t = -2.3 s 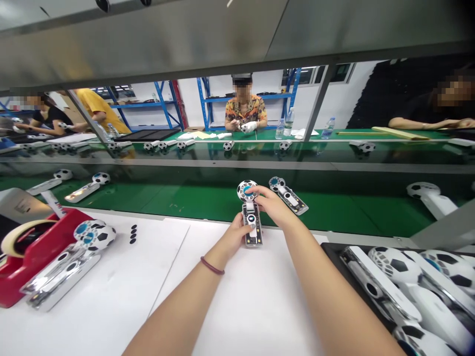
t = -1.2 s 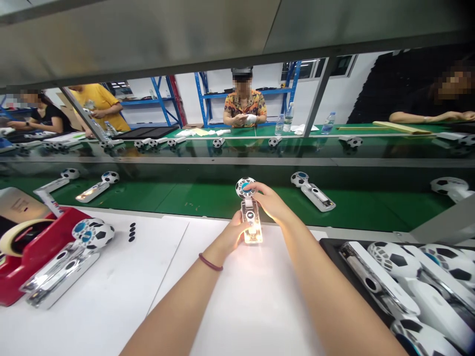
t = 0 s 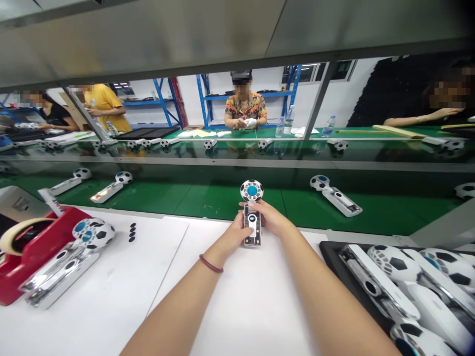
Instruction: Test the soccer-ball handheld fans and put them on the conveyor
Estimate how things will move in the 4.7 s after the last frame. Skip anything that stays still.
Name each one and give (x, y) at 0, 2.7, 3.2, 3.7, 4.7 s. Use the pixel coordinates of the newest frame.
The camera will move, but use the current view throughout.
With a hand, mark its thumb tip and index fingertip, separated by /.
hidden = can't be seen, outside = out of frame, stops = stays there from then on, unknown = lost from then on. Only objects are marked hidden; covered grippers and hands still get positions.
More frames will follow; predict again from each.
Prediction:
soccer-ball handheld fan: (252, 213) (297, 166) (270, 183) (296, 187) (296, 187)
soccer-ball handheld fan: (112, 187) (112, 187) (112, 187) (112, 187) (186, 188)
left hand: (255, 229)/(253, 213) (234, 207)/(244, 215) (241, 209)/(246, 216) (245, 215)/(246, 215) (186, 197)/(180, 199)
right hand: (248, 203)/(244, 198) (288, 154)/(286, 152) (276, 180)/(278, 170) (243, 207)/(237, 210) (245, 203)/(238, 200)

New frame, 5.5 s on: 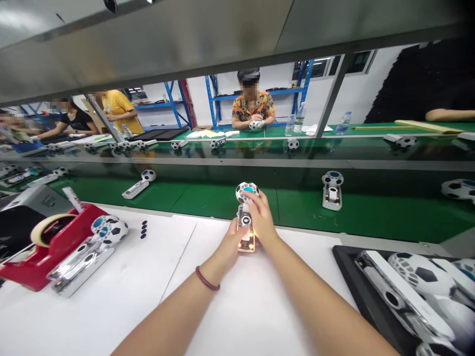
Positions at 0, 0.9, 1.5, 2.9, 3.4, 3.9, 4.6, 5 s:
soccer-ball handheld fan: (246, 216) (249, 218) (254, 220) hidden hidden (286, 181) (303, 191) (303, 191)
soccer-ball handheld fan: (139, 184) (139, 184) (139, 184) (139, 184) (139, 184) (139, 184) (195, 188) (221, 188)
left hand: (251, 224)/(248, 219) (254, 228)/(250, 219) (260, 235)/(253, 217) (242, 221)/(249, 219) (247, 225)/(253, 228) (245, 224)/(255, 231) (196, 188)/(190, 185) (228, 190)/(226, 195)
right hand: (250, 201)/(243, 194) (249, 200)/(260, 185) (246, 209)/(240, 209) unknown

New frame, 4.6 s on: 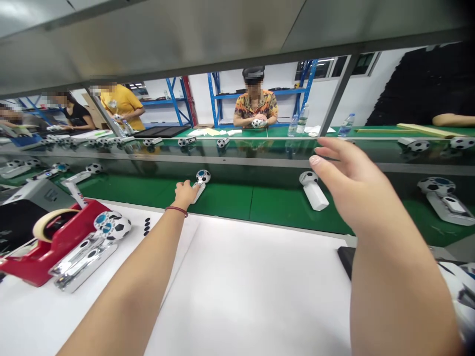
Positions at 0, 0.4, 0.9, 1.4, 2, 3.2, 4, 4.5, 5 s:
soccer-ball handheld fan: (200, 185) (230, 186) (293, 226) (289, 221) (282, 217) (276, 218) (244, 221) hidden hidden
left hand: (199, 186)/(193, 183) (233, 189)/(230, 194) (268, 223)/(274, 228) (273, 230)/(274, 225) (272, 230)/(275, 227) (272, 236)/(269, 219) (270, 234)/(270, 214) (270, 223)/(279, 233) (275, 230)/(279, 235)
right hand: (312, 158)/(318, 139) (286, 167)/(313, 132) (263, 191)/(266, 180) (272, 187)/(273, 182) (266, 203)/(255, 205) (265, 207)/(259, 214) (264, 213)/(258, 210) unknown

